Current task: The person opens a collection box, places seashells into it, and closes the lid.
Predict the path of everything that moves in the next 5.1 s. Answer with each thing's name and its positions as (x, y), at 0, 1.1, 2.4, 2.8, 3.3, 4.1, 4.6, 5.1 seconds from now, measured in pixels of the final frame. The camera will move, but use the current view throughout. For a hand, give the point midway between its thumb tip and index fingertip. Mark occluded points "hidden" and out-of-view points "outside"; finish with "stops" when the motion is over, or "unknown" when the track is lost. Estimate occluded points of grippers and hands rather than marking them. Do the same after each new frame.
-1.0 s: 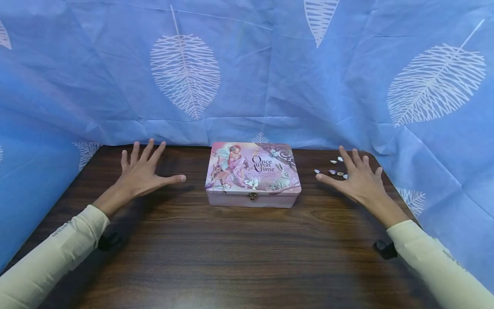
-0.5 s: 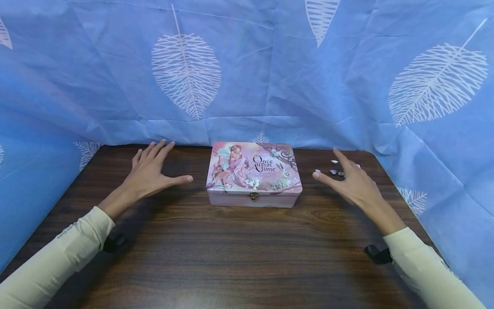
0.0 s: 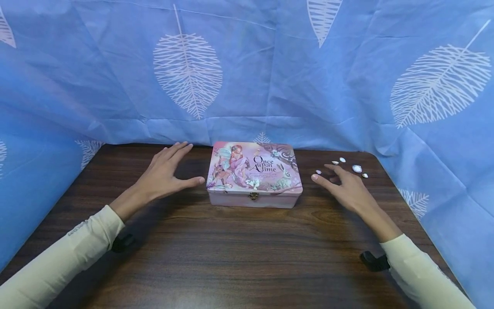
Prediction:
left hand: (202, 161) (222, 171) (236, 185) (237, 186) (237, 186) (236, 187) (235, 184) (235, 181)
right hand: (326, 170) (310, 193) (288, 212) (277, 211) (265, 206) (263, 210) (267, 212) (294, 195)

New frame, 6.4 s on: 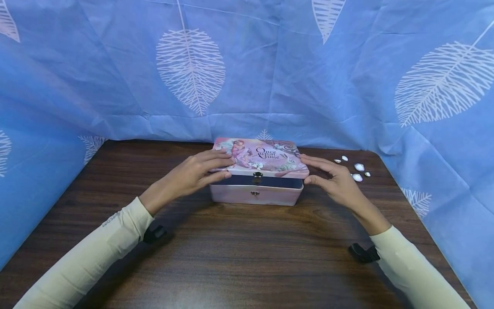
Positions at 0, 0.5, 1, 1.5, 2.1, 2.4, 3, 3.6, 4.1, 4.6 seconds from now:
left hand: (236, 170) (235, 163) (231, 158) (226, 148) (226, 135) (225, 124) (222, 113) (222, 125) stops
right hand: (308, 171) (310, 163) (313, 156) (317, 149) (321, 141) (321, 136) (320, 129) (312, 134) stops

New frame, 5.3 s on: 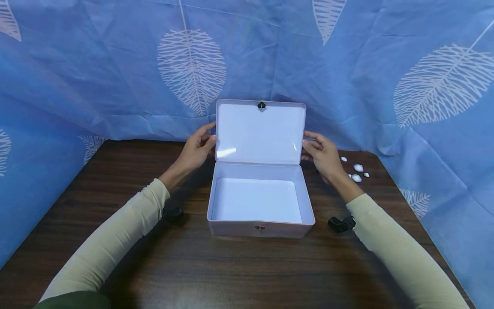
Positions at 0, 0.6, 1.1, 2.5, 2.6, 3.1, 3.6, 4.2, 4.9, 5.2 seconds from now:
pink hinged tin box: (260, 173) (259, 181) (260, 188) stops
left hand: (222, 129) (223, 137) (225, 145) (221, 148) (220, 149) (219, 154) (215, 160) (214, 166) (215, 172) (218, 177)
right hand: (308, 137) (306, 144) (303, 150) (310, 157) (312, 159) (326, 164) (341, 165) (358, 166) (366, 170) (366, 173)

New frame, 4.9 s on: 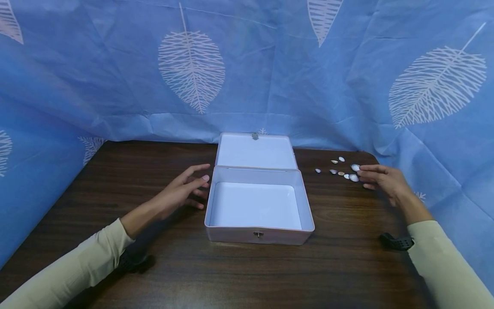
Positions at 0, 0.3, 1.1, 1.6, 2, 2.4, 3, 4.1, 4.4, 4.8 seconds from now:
large round white seashell: (354, 178) (354, 178) (354, 178) (354, 176) (355, 176) (353, 174) (343, 171) (313, 168) (308, 165) (303, 162)
left hand: (214, 171) (217, 175) (221, 184) (221, 185) (221, 184) (221, 185) (221, 186) stops
right hand: (363, 170) (362, 172) (361, 177) (360, 177) (360, 176) (358, 176) (348, 173) (318, 170) (313, 167) (309, 164)

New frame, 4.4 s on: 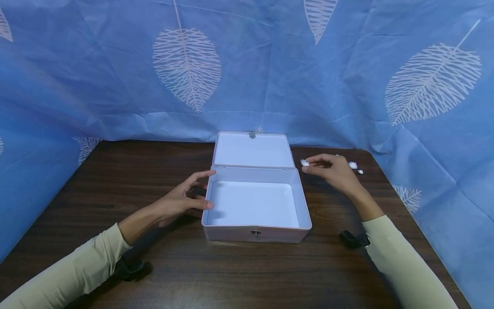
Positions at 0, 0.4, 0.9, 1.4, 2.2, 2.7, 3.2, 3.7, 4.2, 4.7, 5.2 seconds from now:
large round white seashell: (305, 163) (300, 160) (292, 160) (281, 165) (253, 206) stops
right hand: (310, 165) (306, 162) (297, 163) (286, 167) (278, 173) (289, 171) (303, 169) (319, 165) (336, 163) (346, 165) (350, 170)

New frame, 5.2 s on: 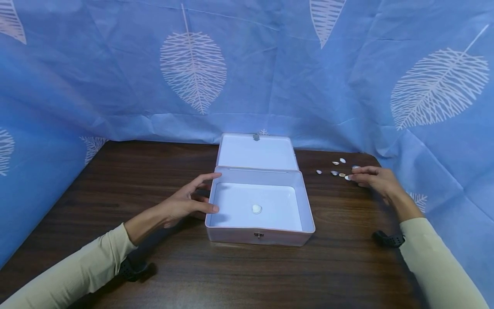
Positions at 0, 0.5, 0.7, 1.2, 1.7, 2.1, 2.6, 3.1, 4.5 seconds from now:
small white seashell: (347, 178) (348, 178) (347, 178) (347, 179) (347, 178) (344, 176) (335, 173) (325, 172) (295, 170)
right hand: (354, 174) (355, 177) (354, 178) (354, 179) (355, 178) (351, 176) (342, 174) (332, 173) (301, 172)

